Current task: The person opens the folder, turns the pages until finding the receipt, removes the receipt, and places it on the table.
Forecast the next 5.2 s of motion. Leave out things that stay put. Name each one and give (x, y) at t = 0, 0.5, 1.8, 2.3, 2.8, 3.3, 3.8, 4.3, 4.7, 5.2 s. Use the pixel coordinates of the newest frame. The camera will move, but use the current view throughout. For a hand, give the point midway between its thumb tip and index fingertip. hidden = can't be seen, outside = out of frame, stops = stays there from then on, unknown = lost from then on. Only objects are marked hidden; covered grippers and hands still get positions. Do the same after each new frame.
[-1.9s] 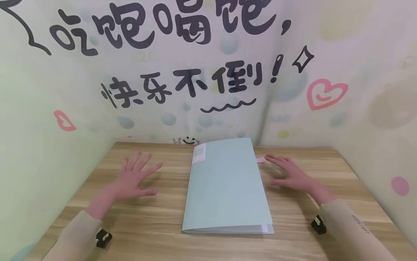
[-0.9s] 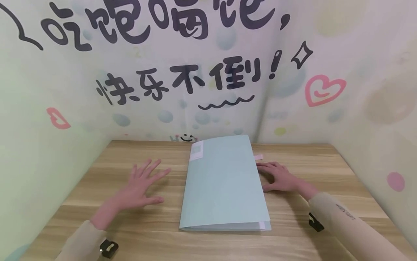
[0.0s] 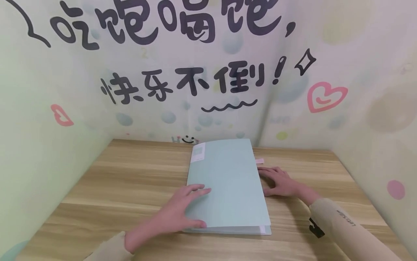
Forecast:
light blue folder: (225, 187) (225, 187) (220, 185) (218, 183) (220, 181) (199, 180) (186, 184) (184, 184) (185, 184) (187, 184)
left hand: (208, 207) (216, 215) (200, 209) (195, 206) (208, 196) (193, 185) (157, 174) (119, 176) (110, 184) (112, 197)

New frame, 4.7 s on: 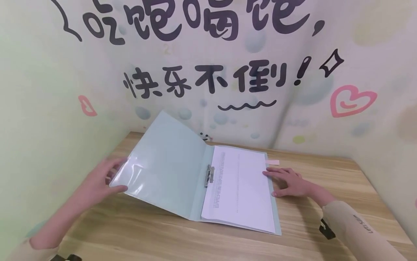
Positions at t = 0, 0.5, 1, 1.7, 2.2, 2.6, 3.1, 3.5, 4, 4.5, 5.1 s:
left hand: (128, 174) (129, 187) (130, 194) (141, 190) (147, 193) stops
right hand: (267, 183) (267, 183) (266, 183) (267, 184) (267, 183) (266, 171) (262, 157) (261, 160) stops

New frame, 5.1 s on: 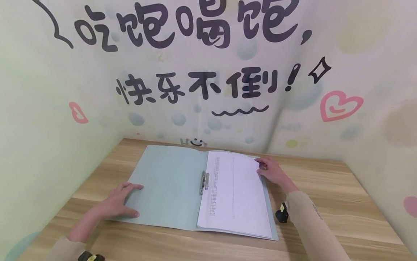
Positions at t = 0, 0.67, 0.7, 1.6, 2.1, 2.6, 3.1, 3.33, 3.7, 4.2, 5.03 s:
white page with a narrow printed strip: (235, 193) (234, 192) (235, 192) (236, 188) (236, 182) (227, 179) (211, 178) (204, 176) (189, 178) (179, 183) (177, 187)
right hand: (255, 165) (256, 164) (256, 164) (255, 151) (250, 139) (231, 128) (202, 127) (191, 128) (181, 134) (175, 146) (172, 161)

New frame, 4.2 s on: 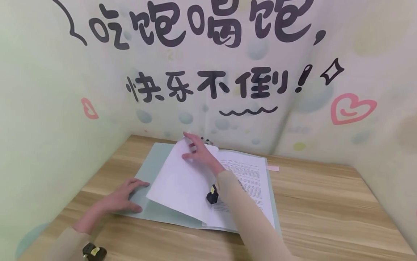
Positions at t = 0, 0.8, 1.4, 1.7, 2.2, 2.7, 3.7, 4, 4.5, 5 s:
left hand: (146, 197) (146, 198) (146, 198) (146, 198) (148, 195) (165, 199) (166, 205) stops
right hand: (182, 144) (179, 159) (178, 168) (181, 168) (183, 170) (183, 170) (189, 160) (203, 154) (238, 148) (260, 154)

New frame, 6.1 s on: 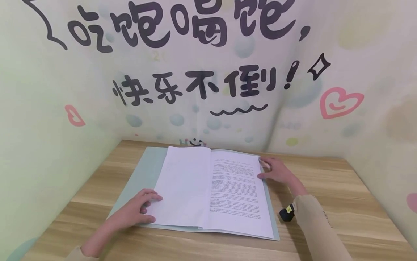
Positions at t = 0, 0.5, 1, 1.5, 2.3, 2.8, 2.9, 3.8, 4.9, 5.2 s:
white page with dense text: (236, 191) (236, 191) (235, 193) (235, 193) (236, 191) (235, 189) (234, 188) (218, 190) (182, 187) (177, 187)
left hand: (159, 209) (159, 210) (159, 210) (159, 210) (159, 210) (159, 210) (158, 210) (158, 210) (150, 204) (149, 203)
right hand: (257, 166) (256, 169) (255, 169) (256, 168) (258, 162) (255, 150) (253, 148) (218, 142) (180, 155) (174, 157)

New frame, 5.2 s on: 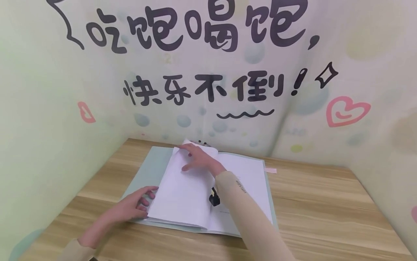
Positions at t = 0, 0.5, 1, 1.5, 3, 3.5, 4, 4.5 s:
right hand: (180, 158) (176, 163) (175, 166) (174, 175) (192, 159) (216, 152) (243, 151) (262, 159)

